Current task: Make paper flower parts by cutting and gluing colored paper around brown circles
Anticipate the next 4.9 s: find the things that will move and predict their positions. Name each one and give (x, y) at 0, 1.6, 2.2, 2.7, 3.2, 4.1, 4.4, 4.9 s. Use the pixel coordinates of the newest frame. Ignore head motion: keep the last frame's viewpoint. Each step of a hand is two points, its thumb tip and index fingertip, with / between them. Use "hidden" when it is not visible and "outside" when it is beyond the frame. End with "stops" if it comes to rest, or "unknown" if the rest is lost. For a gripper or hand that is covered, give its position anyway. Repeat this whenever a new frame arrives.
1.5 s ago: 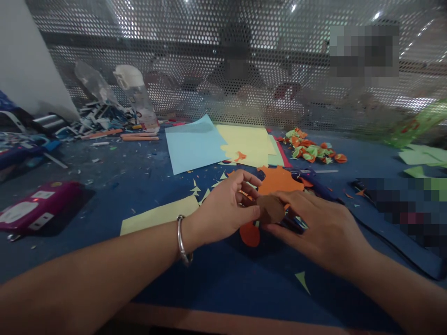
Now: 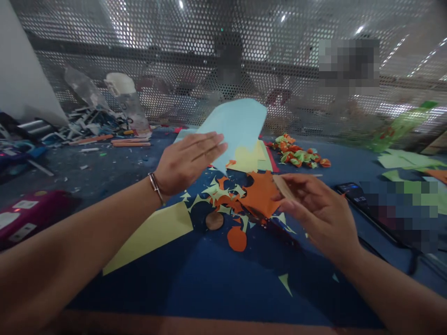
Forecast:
large brown cardboard circle: (284, 188) (289, 181) (276, 194) (267, 199) (253, 208) (249, 206) stops
light blue paper sheet: (227, 130) (214, 167) (221, 167) (214, 172) (224, 180) (224, 175) (227, 182) (230, 185)
left hand: (209, 158)/(229, 147) (256, 254)/(259, 197) (236, 180)/(255, 180) (236, 177)/(253, 180) (253, 197)/(270, 209) (242, 187)/(249, 191) (240, 187)/(243, 184) (253, 202)/(248, 211)
right hand: (278, 199)/(279, 181) (297, 192)/(285, 181) (268, 205)/(274, 184) (257, 215)/(269, 188) (247, 224)/(251, 195) (261, 203)/(268, 218) (260, 202)/(272, 215) (256, 204)/(274, 216)

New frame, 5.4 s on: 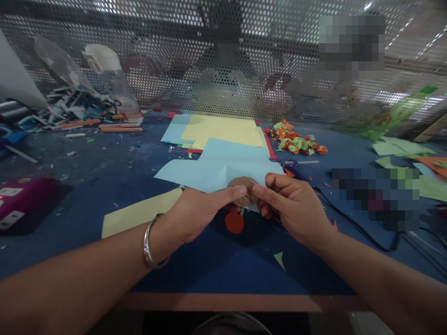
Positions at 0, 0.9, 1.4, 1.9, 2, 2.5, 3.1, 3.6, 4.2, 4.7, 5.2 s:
large brown cardboard circle: (242, 191) (242, 192) (242, 191) (243, 191) (243, 190) (245, 190) (215, 162) (219, 164) (223, 166) stops
light blue paper sheet: (225, 167) (224, 166) (224, 166) (224, 166) (224, 165) (225, 166) (194, 154) stops
left hand: (250, 184)/(245, 196) (252, 185)/(246, 197) (256, 189)/(249, 198) (251, 187)/(250, 199) (255, 196)/(254, 200) (254, 201)/(250, 199) (222, 162)/(219, 166) (227, 164)/(224, 168) (230, 165)/(226, 170) stops
right hand: (253, 187)/(270, 201) (253, 188)/(270, 201) (252, 188)/(269, 202) (254, 186)/(266, 201) (255, 186)/(268, 202) (255, 185)/(270, 202) (262, 202)/(267, 204) (265, 213)/(268, 211) (271, 205)/(273, 210) (269, 194)/(272, 195) (263, 188)/(260, 182)

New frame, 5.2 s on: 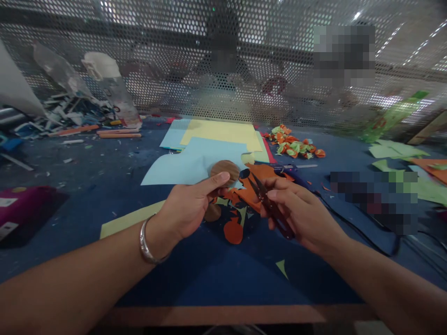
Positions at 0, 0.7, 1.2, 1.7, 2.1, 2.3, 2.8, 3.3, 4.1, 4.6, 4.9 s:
large brown cardboard circle: (224, 173) (233, 178) (230, 176) (235, 184) (233, 185) (233, 186) (233, 185) (234, 184) (235, 190) stops
light blue paper sheet: (198, 162) (209, 164) (203, 166) (206, 169) (204, 171) (203, 170) (203, 171) (204, 170) (205, 173) (210, 167) (212, 165)
small dark thread snips: (270, 205) (265, 202) (263, 197) (262, 194) (260, 195) (259, 194) (259, 194) (259, 193) (256, 194) (259, 193) (259, 192)
left hand: (232, 171)/(228, 179) (242, 175)/(241, 180) (235, 174)/(237, 176) (243, 182)/(243, 182) (241, 184)/(236, 193) (241, 184)/(238, 189) (240, 183)/(237, 188) (241, 183)/(241, 184) (247, 192)/(240, 194) (247, 193)/(237, 200) (245, 193)/(227, 211)
right hand: (264, 195)/(260, 188) (259, 185)/(255, 203) (259, 184)/(260, 204) (256, 185)/(262, 203) (253, 185)/(261, 202) (253, 185)/(260, 202) (253, 183)/(261, 201) (252, 185)/(258, 200) (254, 188)/(264, 205) (257, 189)/(268, 206) (257, 190)/(268, 206)

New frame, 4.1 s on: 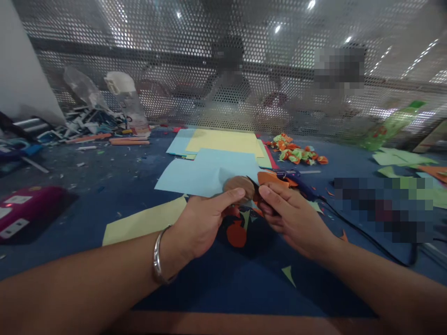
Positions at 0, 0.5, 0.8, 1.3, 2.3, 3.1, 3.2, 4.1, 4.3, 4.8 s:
large brown cardboard circle: (238, 189) (240, 191) (239, 191) (231, 184) (236, 187) (244, 195) (244, 197) stops
light blue paper sheet: (210, 172) (214, 167) (216, 165) (217, 164) (222, 157) (230, 162) (234, 163) (238, 163) stops
left hand: (250, 190)/(243, 193) (250, 192)/(241, 201) (248, 193)/(231, 211) (241, 185)/(236, 196) (244, 191)/(226, 208) (259, 201)/(244, 212) (261, 202)/(247, 214) (259, 201)/(250, 205) (258, 202)/(253, 204) (256, 204)/(253, 202)
right hand: (257, 187)/(268, 206) (260, 188)/(271, 207) (260, 189)/(272, 207) (261, 188)/(266, 207) (264, 189)/(272, 211) (265, 190)/(274, 214) (264, 191)/(277, 215) (267, 193)/(275, 213) (267, 194)/(273, 212) (266, 196)/(276, 215)

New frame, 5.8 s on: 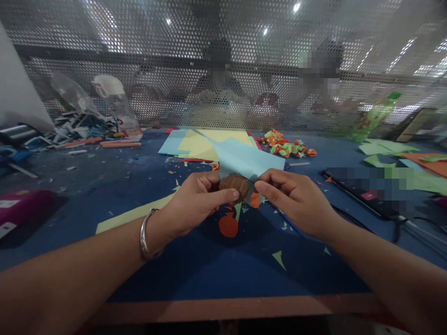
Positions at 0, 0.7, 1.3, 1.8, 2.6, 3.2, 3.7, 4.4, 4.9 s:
large brown cardboard circle: (234, 188) (234, 191) (233, 192) (232, 192) (230, 193) (232, 195) (233, 196) stops
light blue paper sheet: (243, 157) (249, 159) (251, 160) (251, 162) (252, 163) (253, 164) (252, 164) (250, 165) (249, 166)
small dark thread snips: (256, 185) (255, 186) (255, 188) (255, 188) (256, 188) (257, 189) (257, 191) (257, 193) (256, 195)
left hand: (246, 193)/(237, 197) (245, 197)/(239, 202) (243, 198)/(240, 201) (238, 201)/(239, 204) (235, 206)/(243, 206) (240, 208)/(240, 208) (235, 208)/(245, 205) (233, 208)/(240, 213) (233, 211)/(244, 213)
right hand: (254, 184)/(263, 199) (253, 187)/(259, 199) (253, 188)/(259, 199) (254, 189)/(259, 199) (255, 191)/(259, 199) (258, 192)/(259, 199) (257, 195)/(258, 200) stops

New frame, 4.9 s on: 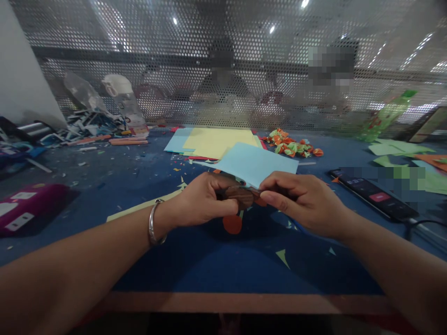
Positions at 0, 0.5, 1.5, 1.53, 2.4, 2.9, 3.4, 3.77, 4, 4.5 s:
large brown cardboard circle: (238, 196) (238, 200) (238, 204) (238, 204) (241, 205) (244, 189) (238, 189) (239, 190) stops
small dark thread snips: (261, 193) (259, 194) (256, 196) (256, 196) (266, 195) (270, 185) (261, 184) (259, 189) stops
left hand: (237, 207)/(249, 210) (236, 210)/(243, 217) (235, 216)/(241, 222) (235, 217)/(241, 222) (241, 218)/(242, 204) (254, 188)/(250, 194) (249, 191)/(240, 198) (248, 195)/(238, 205) (249, 195)/(241, 205) (249, 197)/(234, 207)
right hand: (261, 194)/(262, 201) (260, 196)/(263, 203) (256, 199)/(258, 205) (256, 199)/(258, 205) (249, 204)/(255, 202) (254, 194)/(267, 198) (257, 185)/(260, 194) (255, 194)/(259, 197) stops

